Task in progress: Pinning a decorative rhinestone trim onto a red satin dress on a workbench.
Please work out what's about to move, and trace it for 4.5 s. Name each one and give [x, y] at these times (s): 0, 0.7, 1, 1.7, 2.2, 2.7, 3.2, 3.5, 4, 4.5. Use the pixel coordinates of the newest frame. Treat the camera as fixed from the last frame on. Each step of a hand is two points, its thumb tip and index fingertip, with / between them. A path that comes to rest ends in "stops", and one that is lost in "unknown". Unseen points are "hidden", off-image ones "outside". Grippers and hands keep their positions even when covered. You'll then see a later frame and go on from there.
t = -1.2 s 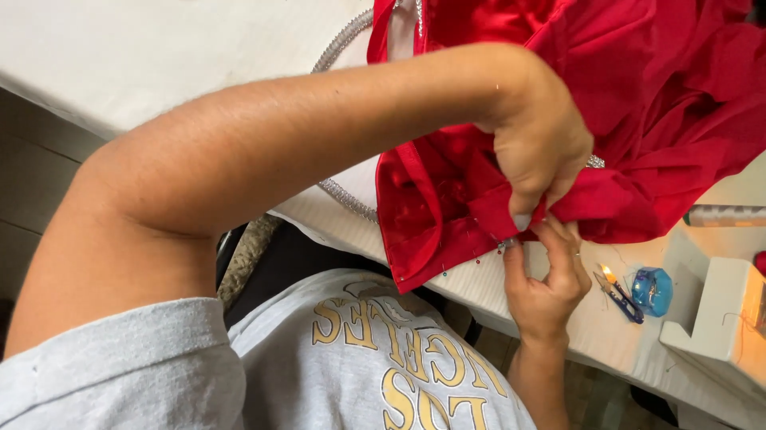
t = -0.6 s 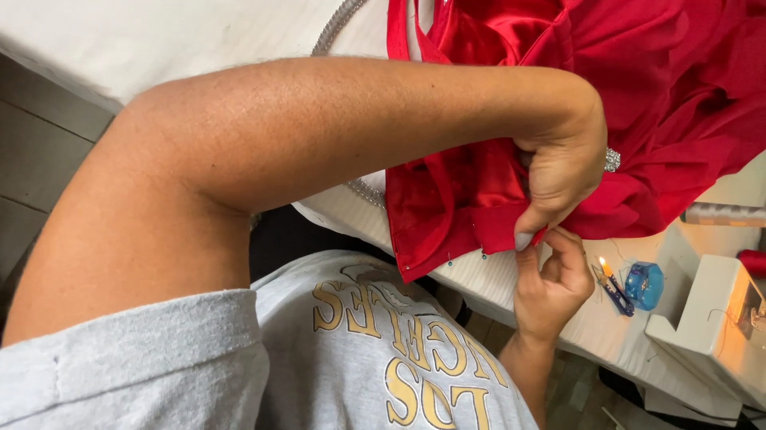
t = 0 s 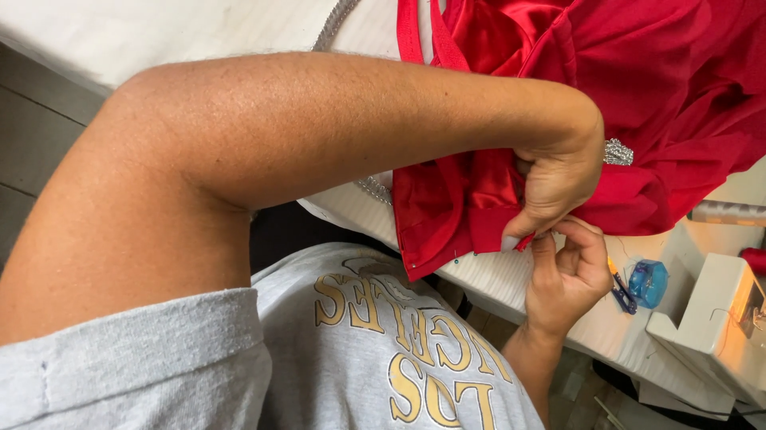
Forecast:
red satin dress: [616, 107] [617, 109] [615, 109] [595, 96] [579, 98] [570, 91] [568, 65] [556, 44] [588, 68] [595, 83]
red zipper tape: [409, 30] [409, 30] [409, 30] [409, 30] [369, 5] [354, 31] [330, 47] [371, 64] [481, 68] [450, 92]
left hand: [504, 246]/[519, 239] [501, 249]/[513, 236] [502, 248]/[512, 240] [483, 198]/[504, 187] [410, 156]/[411, 155] [368, 186]/[368, 199] [449, 272]/[455, 266] [449, 260]/[449, 262] [376, 167]/[372, 174] [438, 267]/[430, 283]
right hand: [542, 226]/[555, 227] [543, 223]/[555, 224] [541, 222]/[553, 225] [537, 220]/[551, 218] [526, 252]/[548, 251] [431, 244]/[452, 215] [473, 251]/[471, 258] [454, 256]/[452, 247] [448, 252]/[447, 240] [451, 261]/[469, 237]

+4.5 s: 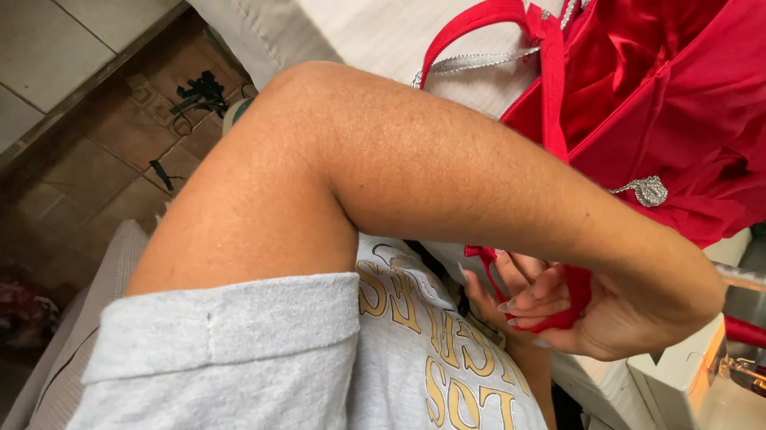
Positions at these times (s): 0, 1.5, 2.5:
red satin dress: [664, 131] [637, 135] [700, 144]
red zipper tape: [553, 107] [400, 154] [384, 101]
left hand: [481, 274]/[468, 288] [405, 269]/[427, 277] [434, 278]/[461, 265]
right hand: [475, 272]/[500, 252] [480, 254]/[496, 233] [510, 287]/[565, 245]

